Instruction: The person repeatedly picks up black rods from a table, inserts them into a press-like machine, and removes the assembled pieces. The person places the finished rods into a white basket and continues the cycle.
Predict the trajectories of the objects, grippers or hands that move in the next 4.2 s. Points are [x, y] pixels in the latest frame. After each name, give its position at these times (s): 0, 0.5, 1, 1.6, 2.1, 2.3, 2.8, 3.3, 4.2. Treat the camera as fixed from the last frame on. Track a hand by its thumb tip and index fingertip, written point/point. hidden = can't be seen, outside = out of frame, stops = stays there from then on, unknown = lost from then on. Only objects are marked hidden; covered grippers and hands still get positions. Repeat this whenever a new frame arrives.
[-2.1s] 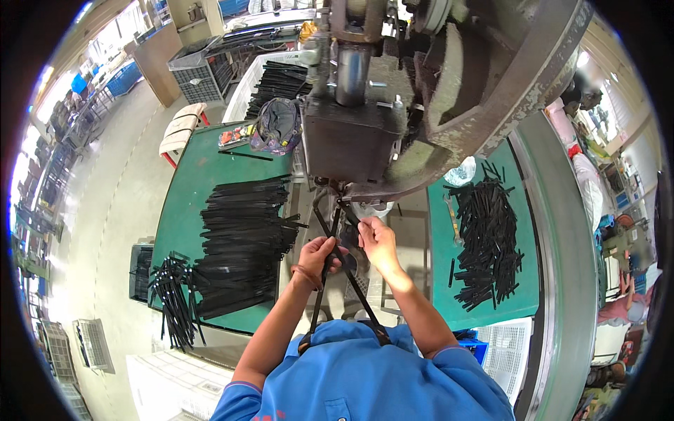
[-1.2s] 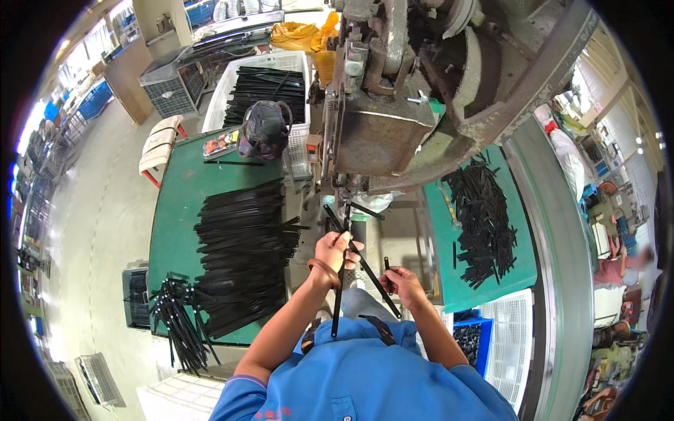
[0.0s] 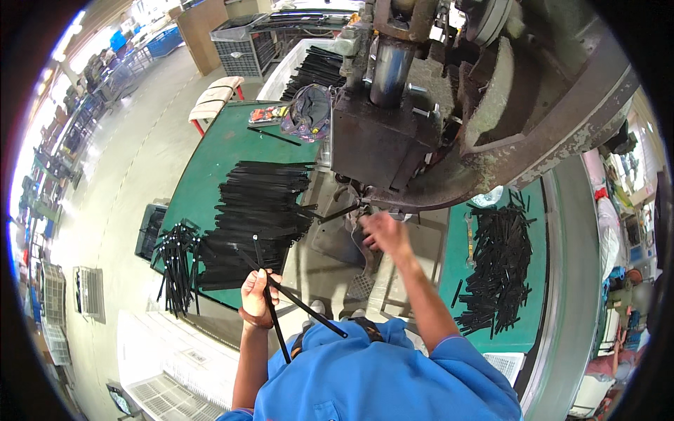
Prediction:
crossed pair of long black rods: [265, 280] [300, 280] [310, 270] [359, 243] [362, 247] [360, 248] [366, 243] [251, 277] [174, 268]
short black strip: [313, 223] [324, 235] [335, 230] [402, 224] [401, 228] [399, 228] [406, 219] hidden hidden
left hand: [262, 270]/[270, 273] [297, 271]/[304, 276] [313, 262]/[319, 268] [362, 239]/[364, 246] [366, 239]/[369, 247] [364, 238]/[367, 247] [370, 236]/[371, 246] [250, 270]/[254, 261] [172, 264]/[172, 256]
right hand: [368, 214]/[370, 217] [380, 192]/[382, 180] [373, 201]/[372, 196] [393, 234]/[386, 235] [366, 276]/[354, 278] [365, 276]/[353, 280] [370, 275]/[360, 282] [304, 264]/[304, 256] [293, 217]/[298, 216]

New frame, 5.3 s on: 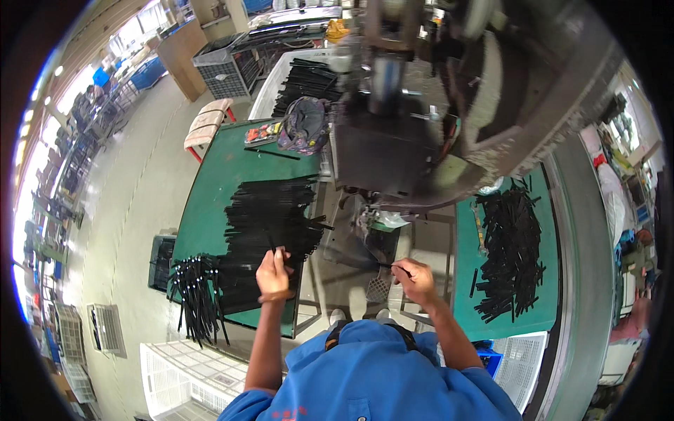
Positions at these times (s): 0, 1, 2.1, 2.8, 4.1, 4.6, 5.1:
crossed pair of long black rods: [274, 253] [358, 256] [362, 258] [356, 242] [358, 250] [355, 250] [348, 247]
left hand: [285, 253]/[291, 253] [367, 237]/[365, 244] [366, 244]/[366, 248] [348, 258]/[355, 258] [355, 241]/[362, 246] [354, 242]/[356, 248] [346, 239]/[346, 246]
right hand: [395, 268]/[392, 270] [392, 194]/[395, 180] [379, 220]/[383, 225] [368, 223]/[371, 230] [359, 264]/[363, 267] [371, 214]/[372, 209] [372, 202]/[375, 202]

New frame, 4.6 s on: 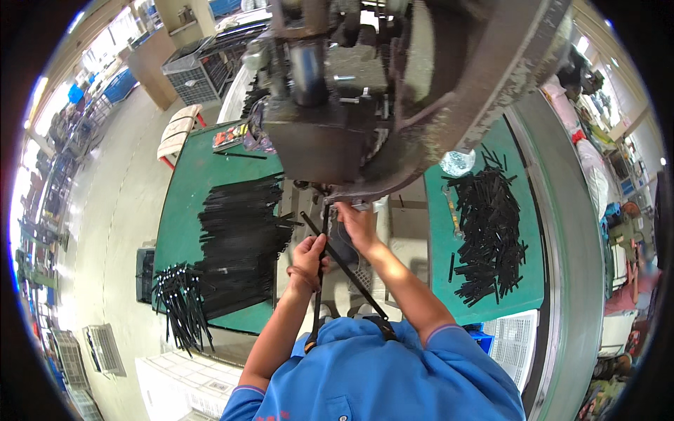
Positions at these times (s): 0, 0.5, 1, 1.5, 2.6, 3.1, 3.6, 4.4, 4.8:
crossed pair of long black rods: [323, 243] [317, 240] [311, 245] [321, 246] [324, 243] [323, 241] [274, 272] [277, 286] [309, 273]
short black strip: hidden hidden hidden [448, 227] [343, 225] [350, 213] [285, 236] [286, 245] [329, 238]
short black strip: hidden hidden hidden [455, 228] [384, 272] [374, 256] [332, 221] [315, 220] [315, 220]
left hand: [321, 235]/[325, 241] [314, 233]/[315, 240] [309, 235]/[312, 245] [321, 241]/[323, 250] [327, 237]/[331, 246] [324, 237]/[330, 244] [272, 267]/[281, 269] [274, 278]/[284, 281] [308, 267]/[318, 273]
right hand: [337, 206]/[338, 201] [338, 194]/[340, 193] [470, 238]/[473, 237] [444, 227]/[444, 229] [388, 270]/[382, 278] [375, 256]/[374, 259] [334, 221]/[335, 226] [354, 192]/[357, 184] [362, 181]/[362, 175]

